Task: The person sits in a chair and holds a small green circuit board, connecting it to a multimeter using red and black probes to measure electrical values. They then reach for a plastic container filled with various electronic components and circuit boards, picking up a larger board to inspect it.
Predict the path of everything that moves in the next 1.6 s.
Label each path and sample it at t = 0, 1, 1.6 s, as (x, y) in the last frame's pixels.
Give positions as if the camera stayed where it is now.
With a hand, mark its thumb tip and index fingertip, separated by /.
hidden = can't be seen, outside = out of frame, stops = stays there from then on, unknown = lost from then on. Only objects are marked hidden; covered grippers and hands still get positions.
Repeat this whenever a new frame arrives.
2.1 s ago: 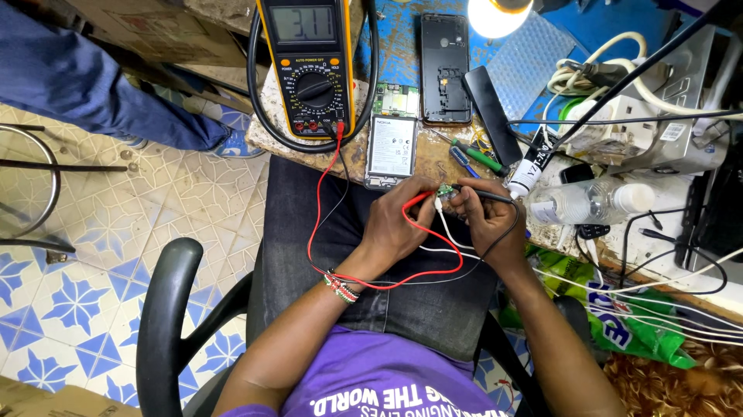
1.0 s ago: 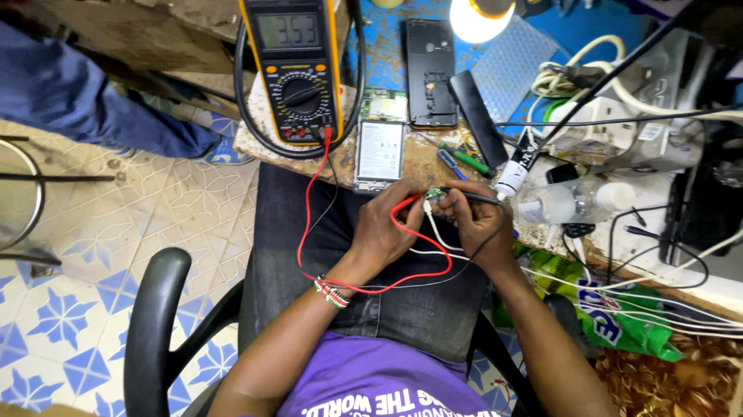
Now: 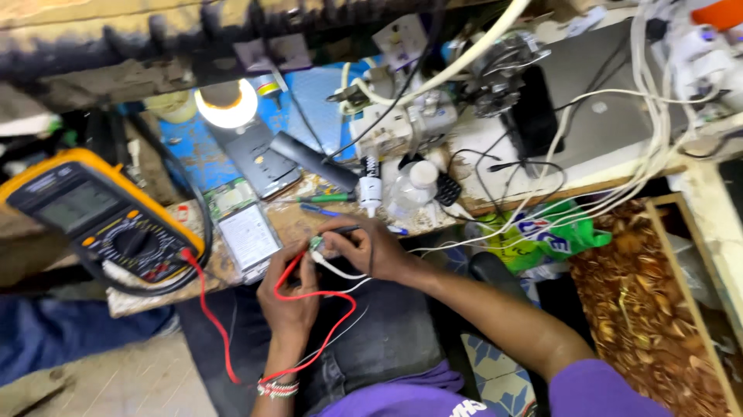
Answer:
small green circuit board: (316, 243) (296, 252) (295, 249)
red multimeter probe: (289, 269) (271, 277) (295, 340)
white USB cable: (338, 272) (306, 272) (324, 269)
left hand: (307, 253)/(303, 244) (286, 264)/(282, 254) (308, 357)/(307, 343)
right hand: (324, 235)/(313, 229) (311, 269)/(306, 256) (311, 265)/(312, 256)

